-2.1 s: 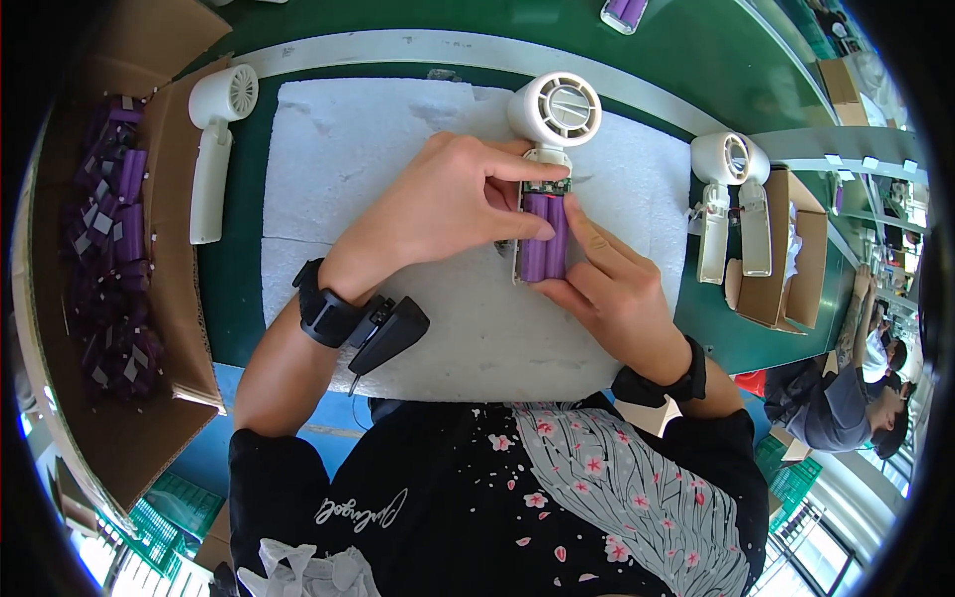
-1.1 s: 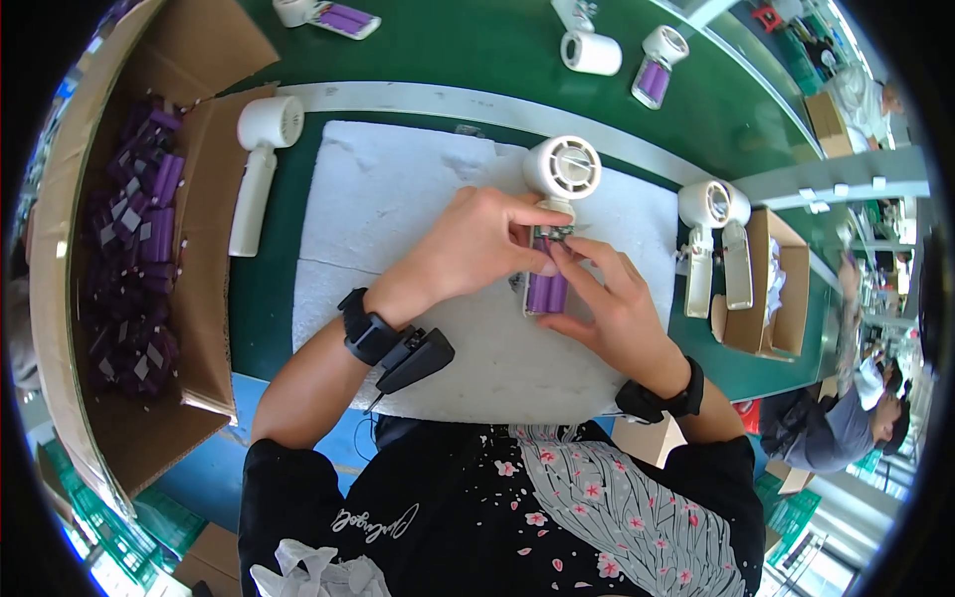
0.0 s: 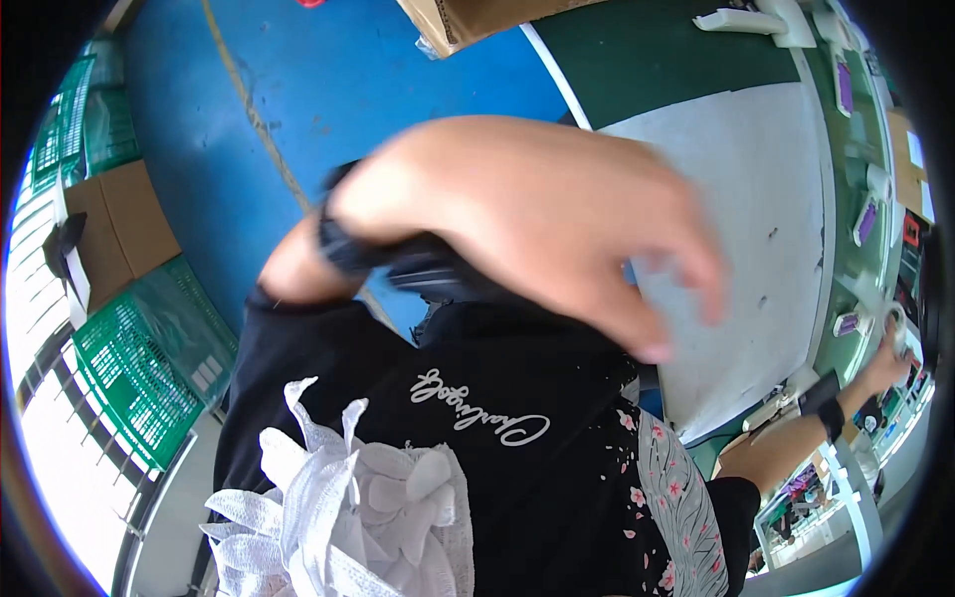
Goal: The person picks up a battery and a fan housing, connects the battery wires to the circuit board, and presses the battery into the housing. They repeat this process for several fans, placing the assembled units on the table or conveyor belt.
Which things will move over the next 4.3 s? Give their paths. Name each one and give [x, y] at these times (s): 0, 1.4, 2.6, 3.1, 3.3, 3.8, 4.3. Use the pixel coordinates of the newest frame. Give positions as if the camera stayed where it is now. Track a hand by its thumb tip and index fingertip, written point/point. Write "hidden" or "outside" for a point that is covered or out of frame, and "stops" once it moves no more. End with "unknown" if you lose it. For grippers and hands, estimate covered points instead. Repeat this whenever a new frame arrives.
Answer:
white handheld fan housing: [895, 328] [786, 340] [776, 316] [776, 300] [794, 372] [830, 403] [821, 338]
purple battery pack: hidden hidden hidden hidden [838, 157] [796, 356] [784, 343]
left hand: [658, 341]/[699, 296] [769, 36]/outside unknown
right hand: [891, 324]/[899, 330] [791, 311]/[815, 296] [794, 294]/[815, 287] [795, 284]/[821, 278] [794, 315]/[836, 330] [788, 330]/[804, 339] [778, 316]/[790, 326]

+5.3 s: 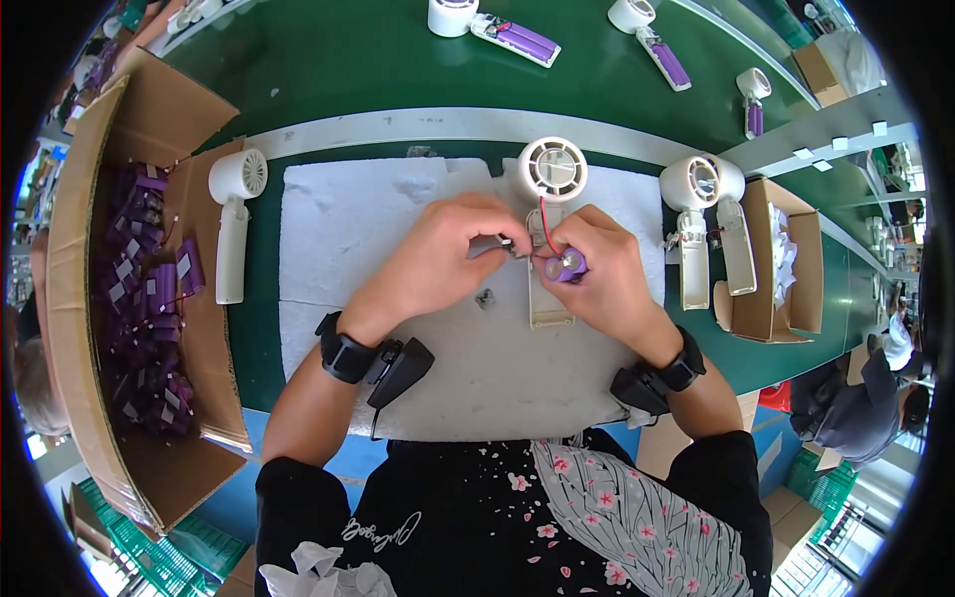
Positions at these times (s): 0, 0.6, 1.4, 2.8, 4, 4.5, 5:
purple battery pack: [566, 267] [599, 257] [588, 263] [582, 250] [591, 264] stops
left hand: [508, 261]/[522, 244] [519, 256]/[519, 241] [511, 256]/[526, 228] [508, 246]/[532, 212] [527, 268]/[539, 234] [523, 264]/[530, 231] [527, 259]/[537, 226]
right hand: [540, 260]/[558, 249] [557, 245]/[568, 225] [543, 257]/[537, 243] [541, 243]/[548, 203] [555, 251]/[556, 230] stops

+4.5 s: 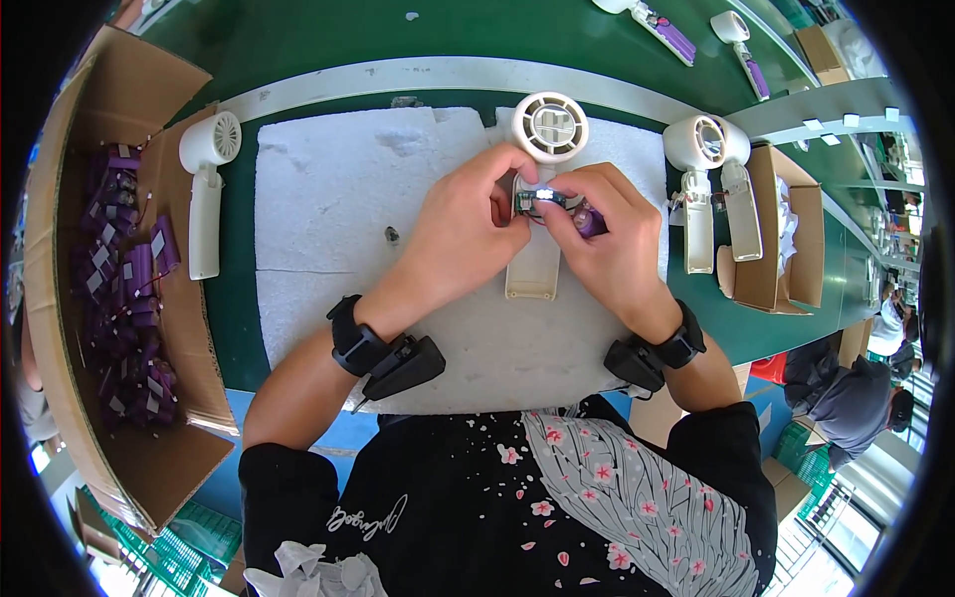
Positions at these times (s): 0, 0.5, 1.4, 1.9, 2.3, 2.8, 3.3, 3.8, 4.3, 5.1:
white handheld fan housing: [540, 194] [536, 197] [524, 182] [533, 177] [542, 182] [548, 181] [531, 183] [533, 183] [533, 181] [521, 180]
purple battery pack: [588, 221] [591, 221] [599, 208] [590, 204] [573, 208] [568, 203] [577, 203] [586, 200] [592, 265] [545, 258]
left hand: [518, 222]/[526, 187] [522, 216]/[533, 182] [504, 207]/[531, 176] [509, 205]/[534, 176] [496, 210]/[520, 178] [494, 209]/[517, 179] [485, 207]/[510, 178] [506, 206]/[533, 174] [518, 210]/[536, 173] [513, 200]/[540, 174]
right hand: [547, 204]/[553, 184] [548, 205]/[556, 187] [597, 223]/[577, 178] [604, 213]/[608, 205] [601, 218]/[605, 217] [587, 224]/[598, 225] [669, 199]/[671, 189] [593, 214]/[584, 166] [614, 315]/[551, 201] [550, 313]/[539, 217]

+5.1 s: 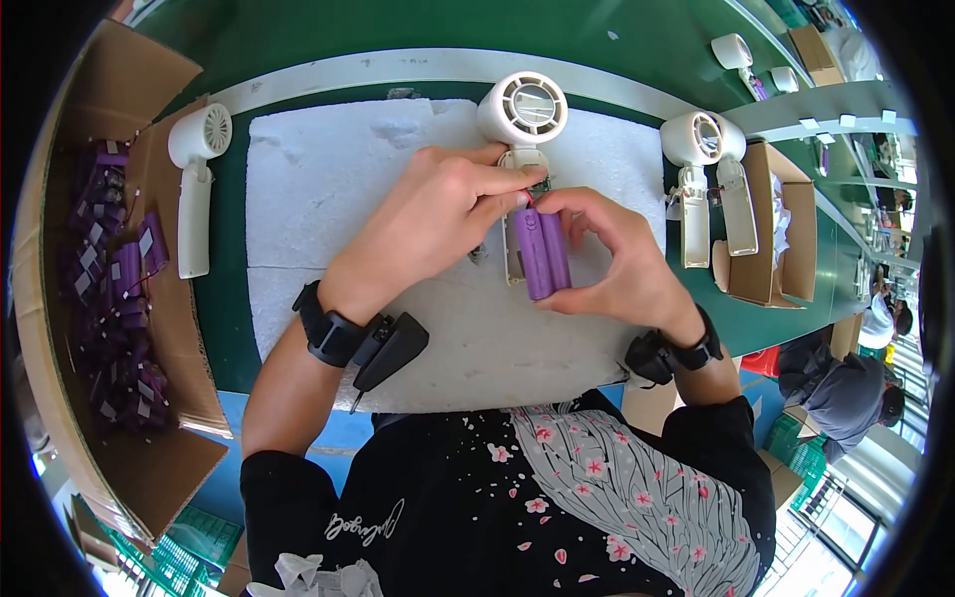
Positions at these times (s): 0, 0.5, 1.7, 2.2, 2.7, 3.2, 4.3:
white handheld fan housing: [524, 173] [517, 174] [525, 186] [515, 174] outside [699, 33] [699, 33]
white handheld fan housing: [195, 182] [195, 182] [195, 182] [195, 182] [195, 182] [199, 181] [514, 196]
purple battery pack: [543, 252] [531, 238] [529, 241] [523, 241] [566, 2] [691, 47] [691, 47]
left hand: [512, 193]/[538, 167] [508, 195]/[545, 167] [525, 235]/[541, 173] [523, 228]/[543, 164] [461, 130]/[453, 79] [206, 194]/[189, 190] [144, 258]/[140, 262]
right hand: [548, 308]/[537, 211] [537, 282]/[539, 230] [532, 276]/[530, 199] [537, 274]/[533, 195] [566, 35]/outside [540, 197]/[538, 171] [534, 214]/[558, 112]

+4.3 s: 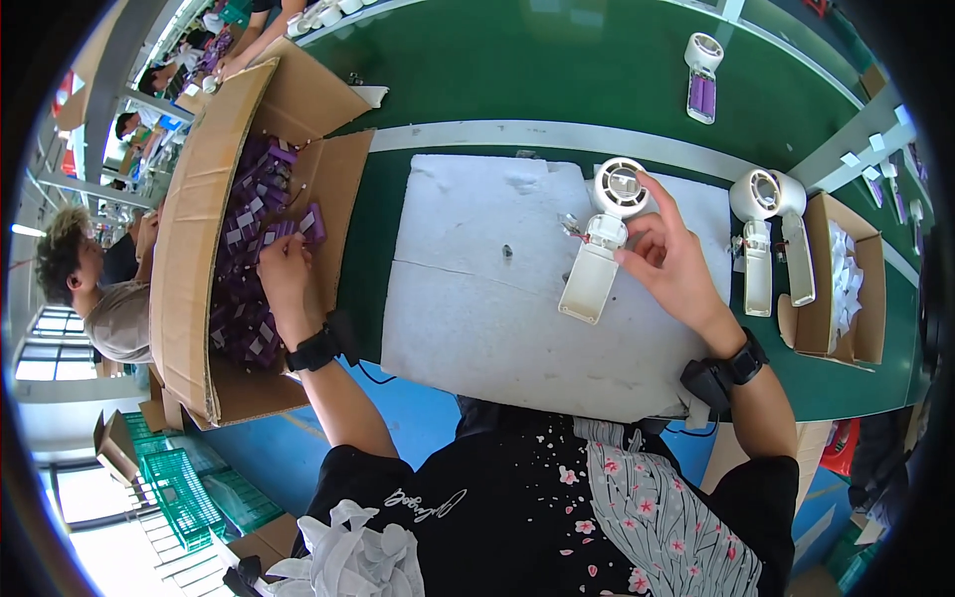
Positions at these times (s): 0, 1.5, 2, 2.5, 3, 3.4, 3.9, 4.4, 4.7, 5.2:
white handheld fan housing: [604, 239] [628, 232] [626, 232] [622, 231] stops
purple battery pack: [309, 225] [648, 271] [672, 258] [667, 250] [661, 266] [657, 266] [660, 261] [656, 260] [657, 258] [664, 255]
left hand: [300, 234]/[294, 237] [596, 261]/[610, 241] [590, 254]/[602, 249] [601, 234]/[597, 242] [591, 265]/[606, 243] [589, 262]/[607, 235] [591, 247]/[617, 220] [590, 248]/[611, 219] [594, 245]/[609, 224] [606, 258]/[617, 223]
right hand: [622, 258]/[640, 175] [621, 264]/[637, 253] [628, 252]/[645, 225] [623, 243]/[624, 227] [615, 262]/[617, 253] [614, 264]/[615, 259] [620, 256]/[618, 233] [617, 250]/[621, 215] [617, 248]/[622, 218] [623, 245]/[633, 228]

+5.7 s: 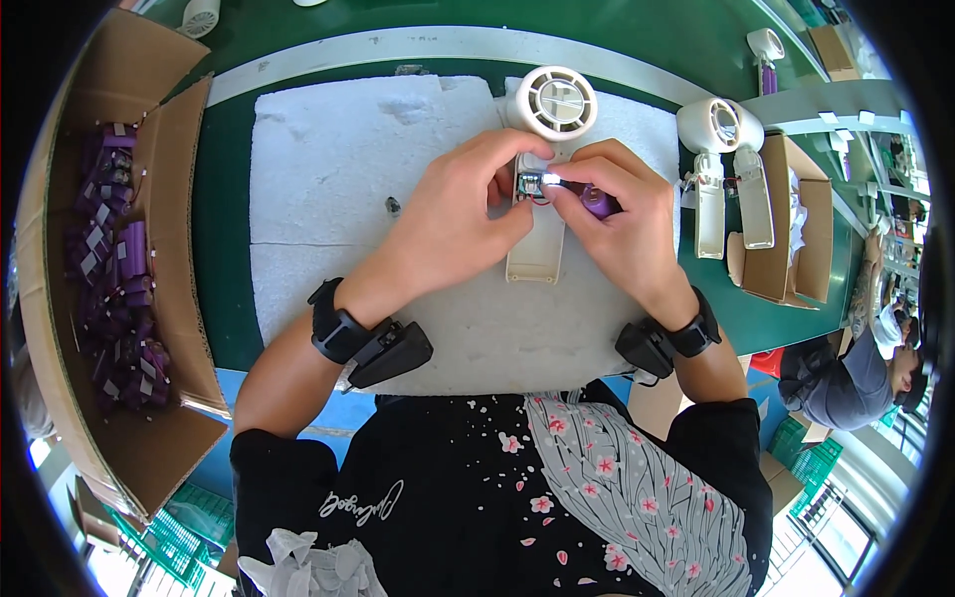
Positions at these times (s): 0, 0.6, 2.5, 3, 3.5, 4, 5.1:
white handheld fan housing: [542, 172] [542, 171] [536, 165] [525, 155] stops
purple battery pack: [598, 199] [593, 196] [617, 205] [589, 190] [593, 189] stops
left hand: [525, 209]/[544, 160] [525, 195]/[535, 161] [508, 189]/[555, 161] [498, 181]/[544, 145] [507, 184]/[547, 150] stops
right hand: [554, 192]/[556, 172] [552, 182]/[557, 160] [605, 224]/[591, 184] [610, 206]/[608, 194] [615, 209]/[615, 197] [611, 200]/[611, 189] [651, 194]/[657, 187]

